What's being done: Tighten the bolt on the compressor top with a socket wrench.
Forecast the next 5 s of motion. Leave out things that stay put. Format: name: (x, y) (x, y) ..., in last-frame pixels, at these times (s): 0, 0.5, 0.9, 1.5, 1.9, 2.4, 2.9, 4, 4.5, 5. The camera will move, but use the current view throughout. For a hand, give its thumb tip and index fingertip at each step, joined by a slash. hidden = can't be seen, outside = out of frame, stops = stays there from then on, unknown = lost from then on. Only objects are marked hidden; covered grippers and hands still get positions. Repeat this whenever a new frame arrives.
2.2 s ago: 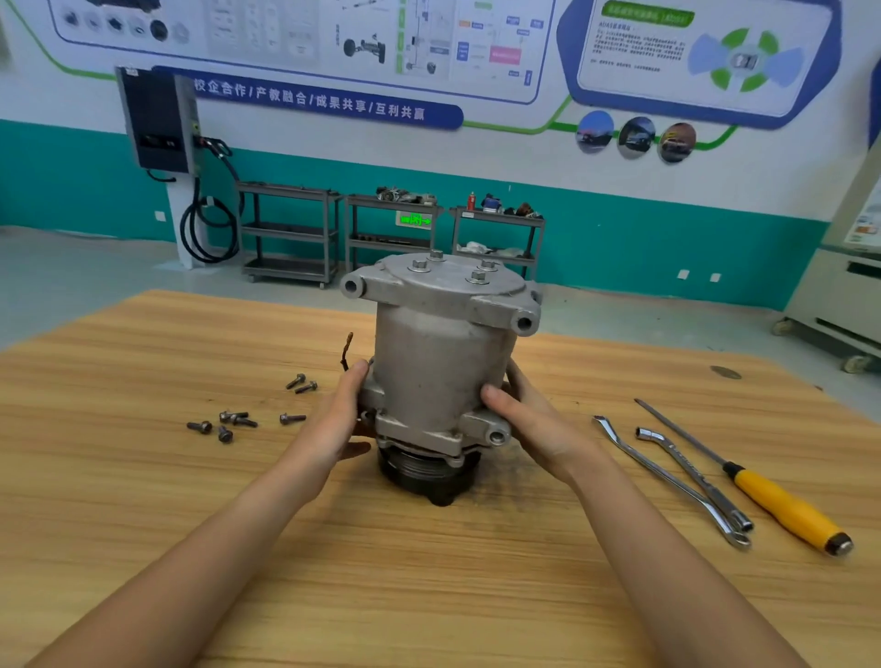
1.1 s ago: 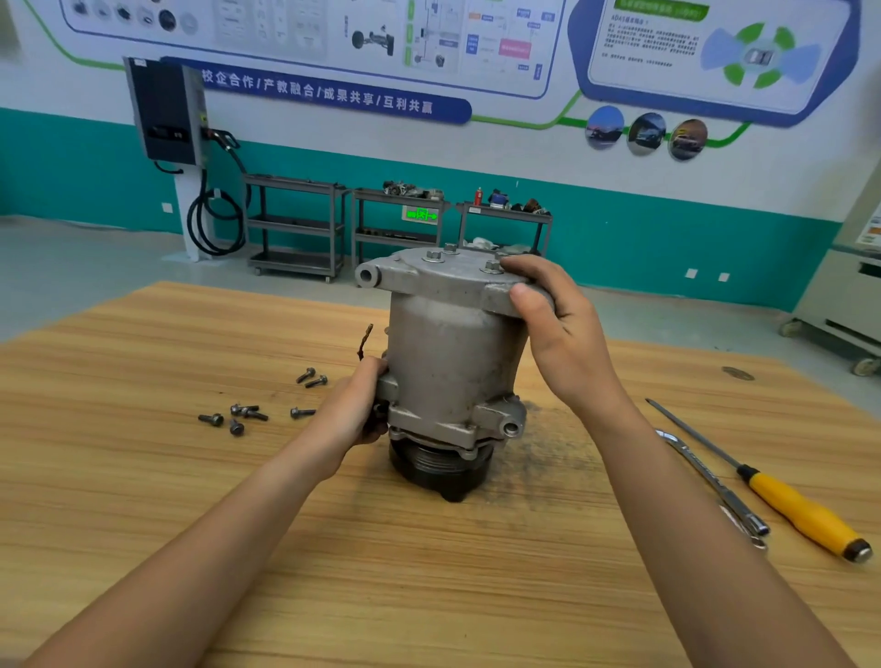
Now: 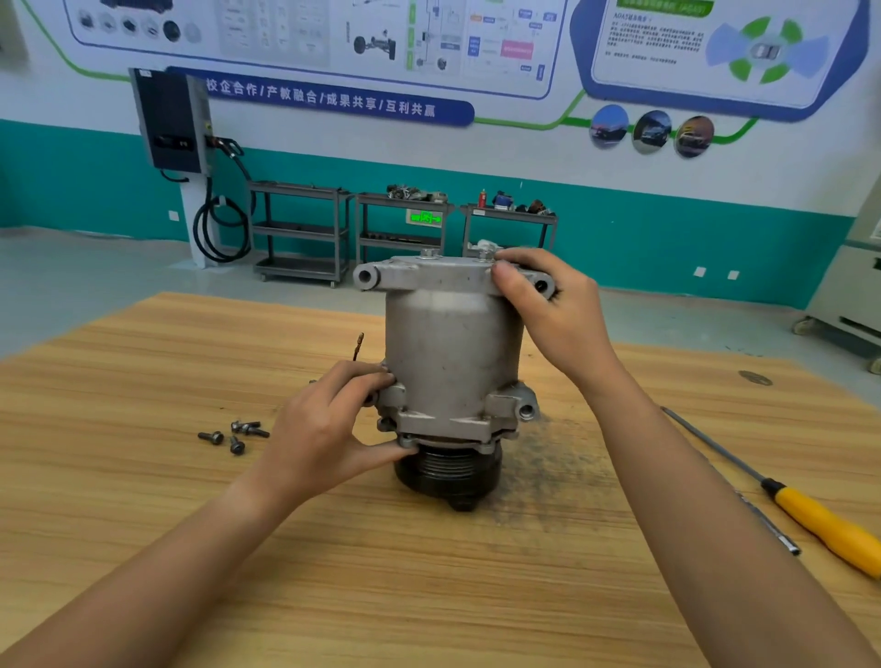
grey metal compressor with black pulley: (452, 375) (439, 361) (425, 348) (433, 346) (428, 345) (444, 355) (454, 362) (452, 362) (463, 380) (464, 370)
left hand: (419, 441)/(384, 381) (408, 425)/(385, 358) (403, 401)/(377, 340) (410, 380)/(387, 324) (404, 367)/(382, 318) (421, 353)/(398, 309) (390, 326)/(388, 319) (415, 345)/(413, 346) (419, 375)/(418, 353) (422, 356)/(423, 347)
right hand: (490, 264)/(488, 261) (472, 227)/(468, 248) (441, 223)/(445, 243) (450, 232)/(454, 245) (442, 239)/(440, 253) (466, 269)/(472, 278) (520, 295)/(504, 296) (481, 365)/(504, 357) (493, 387)/(508, 355) (494, 373)/(511, 350)

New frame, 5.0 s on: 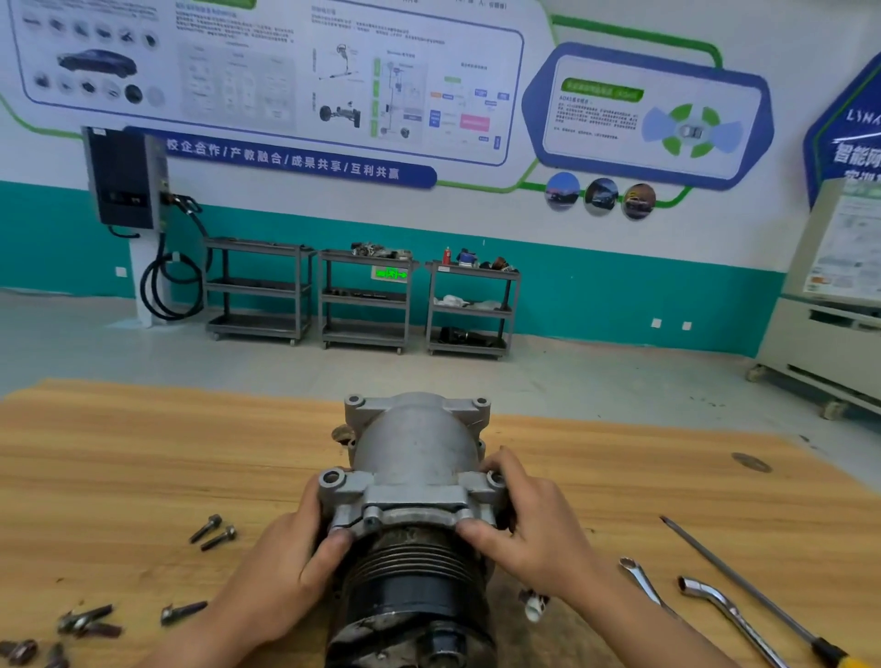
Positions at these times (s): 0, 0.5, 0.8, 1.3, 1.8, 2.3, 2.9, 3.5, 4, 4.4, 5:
grey metal compressor with black pulley: (413, 523) (414, 539) (436, 648) (447, 597) (444, 510) (455, 515) (451, 534) (445, 529) (449, 525) (448, 522) (443, 553)
right hand: (454, 530)/(478, 483) (470, 551)/(493, 514) (540, 621)/(544, 591) (484, 438)/(482, 520) (498, 377)/(453, 425) (553, 429)/(513, 428) (487, 558)/(560, 436) (479, 516)/(534, 465) (481, 515)/(560, 461) (494, 501)/(552, 453) (360, 629)/(547, 462)

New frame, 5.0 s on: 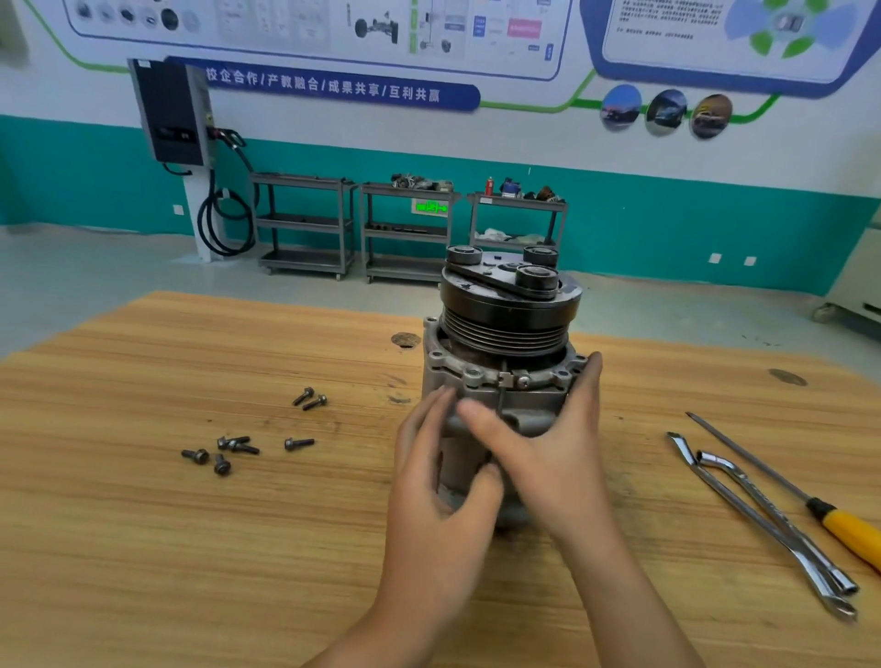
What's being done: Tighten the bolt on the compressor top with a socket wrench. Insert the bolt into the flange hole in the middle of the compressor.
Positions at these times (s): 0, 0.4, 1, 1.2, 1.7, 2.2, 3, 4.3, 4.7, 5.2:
grey metal compressor with black pulley: (501, 383) (491, 399) stops
short steel bolt: (299, 443) (299, 443) (310, 443) (324, 350) (427, 326) (417, 341) (425, 341) stops
short steel bolt: (195, 456) (195, 456) (195, 456) (195, 456) (195, 456) (195, 456) (193, 455) (494, 378) (493, 376) (488, 373)
left hand: (489, 453)/(464, 382) (525, 574)/(530, 435) (311, 425)/(312, 421) (323, 358)/(319, 347) (425, 332)/(431, 316) (410, 335)/(429, 313) (187, 455)/(194, 439) (505, 368)/(490, 362) (469, 369)/(498, 347) (186, 471)/(191, 459)
right hand: (446, 416)/(586, 334) (504, 439)/(574, 326) (457, 461)/(596, 331) (470, 456)/(587, 330) (483, 454)/(588, 342) (499, 461)/(579, 348) (501, 464)/(591, 348) (500, 459)/(595, 343) (500, 464)/(596, 344) (509, 472)/(597, 346)

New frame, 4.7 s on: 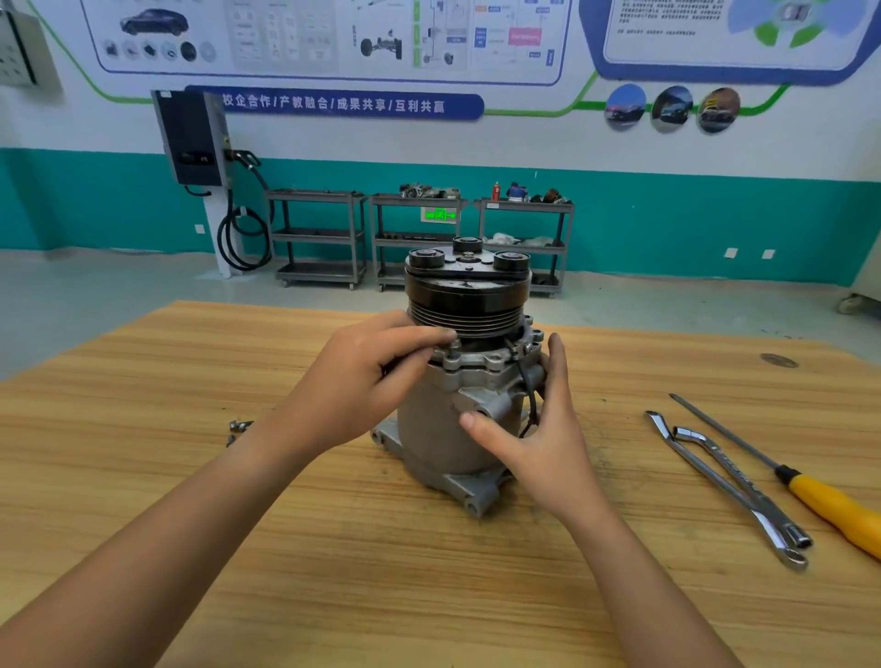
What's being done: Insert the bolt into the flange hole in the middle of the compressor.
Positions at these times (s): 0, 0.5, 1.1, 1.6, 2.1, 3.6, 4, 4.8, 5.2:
short steel bolt: (454, 347) (399, 345) stops
short steel bolt: (232, 442) (232, 442) (282, 400) (502, 341) (501, 351) (438, 367) stops
short steel bolt: (238, 426) (238, 426) hidden hidden hidden (243, 418) (324, 396) (539, 337) (526, 349)
short steel bolt: (254, 430) (254, 430) hidden hidden hidden (264, 413) (360, 383) (591, 310) (553, 323)
left hand: (432, 341)/(458, 322) (202, 445)/(206, 436) (267, 414)/(275, 404) (471, 349)/(490, 333) (456, 364)/(491, 352) (257, 423)/(267, 410) (479, 468)/(480, 452) (559, 331)/(568, 328) (538, 345)/(546, 340)
right hand: (459, 420)/(552, 321) (466, 426)/(554, 322) (464, 425)/(556, 326) (461, 420)/(554, 328) (462, 421)/(555, 330) (427, 473)/(500, 387) (493, 477)/(460, 467) (586, 308)/(590, 294) (544, 316)/(553, 309)

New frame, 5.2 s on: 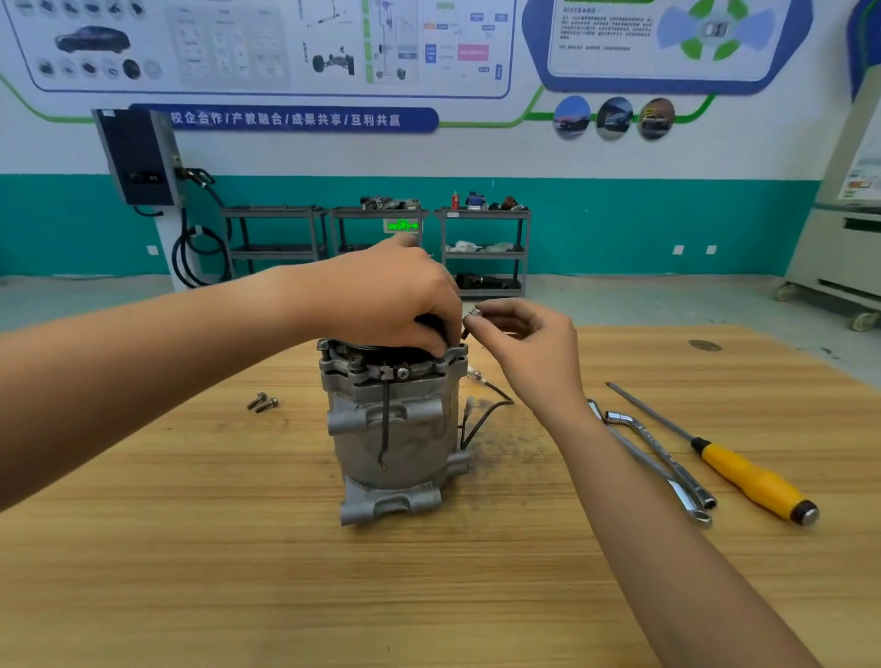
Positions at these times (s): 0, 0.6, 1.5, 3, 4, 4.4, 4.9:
grey metal compressor with black pulley: (395, 388) (395, 388) (395, 388) (379, 389) (396, 383) (406, 383) (425, 373)
short steel bolt: (471, 321) (464, 321) (456, 334) (469, 334) stops
left hand: (454, 342)/(465, 337) (392, 276)/(411, 234) (276, 355)/(305, 361) (274, 350)/(323, 344) (143, 454)/(120, 420) (150, 445)/(153, 444) (279, 396)/(257, 380)
right hand: (463, 315)/(469, 308) (460, 319)/(464, 304) (462, 332)/(452, 316) (303, 437)/(463, 340) (438, 387)/(497, 347) (360, 426)/(457, 349) (428, 416)/(493, 327)

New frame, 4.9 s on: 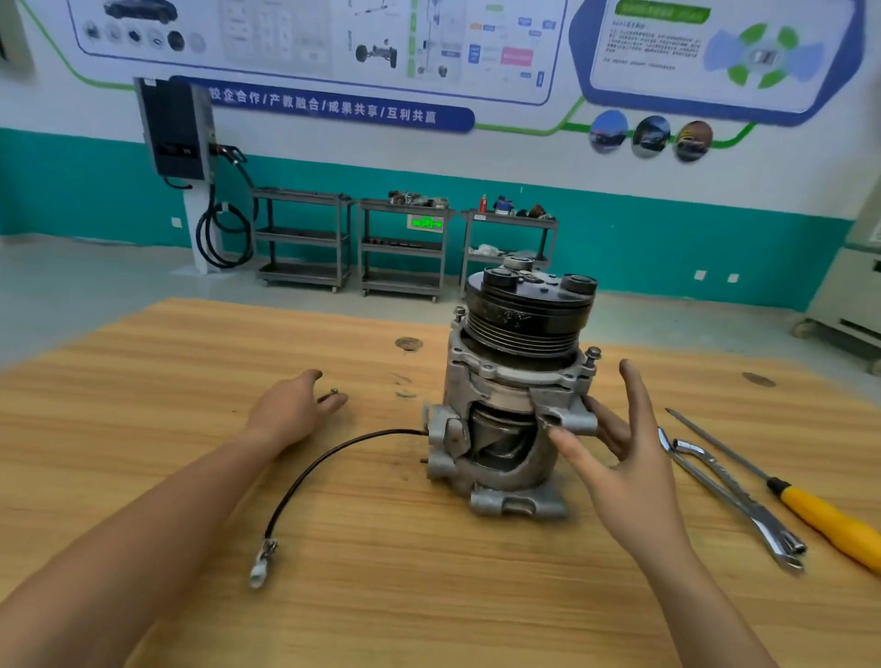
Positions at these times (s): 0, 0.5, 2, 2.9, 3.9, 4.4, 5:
short steel bolt: (322, 395) (322, 395) (322, 395) (283, 513) (470, 335) (476, 349) (476, 349)
short steel bolt: (328, 395) hidden (582, 361) stops
left hand: (343, 389)/(318, 371) (490, 410)/(491, 407) (333, 477)/(338, 456) (285, 544)/(277, 534) (464, 337)/(485, 319) (463, 351)/(481, 301) (470, 476)/(473, 380)
right hand: (543, 433)/(620, 350) (522, 421)/(531, 420) (588, 363)/(579, 346) (627, 424)/(639, 378) (598, 452)/(605, 401) (578, 450)/(594, 414) (573, 420)/(572, 403)

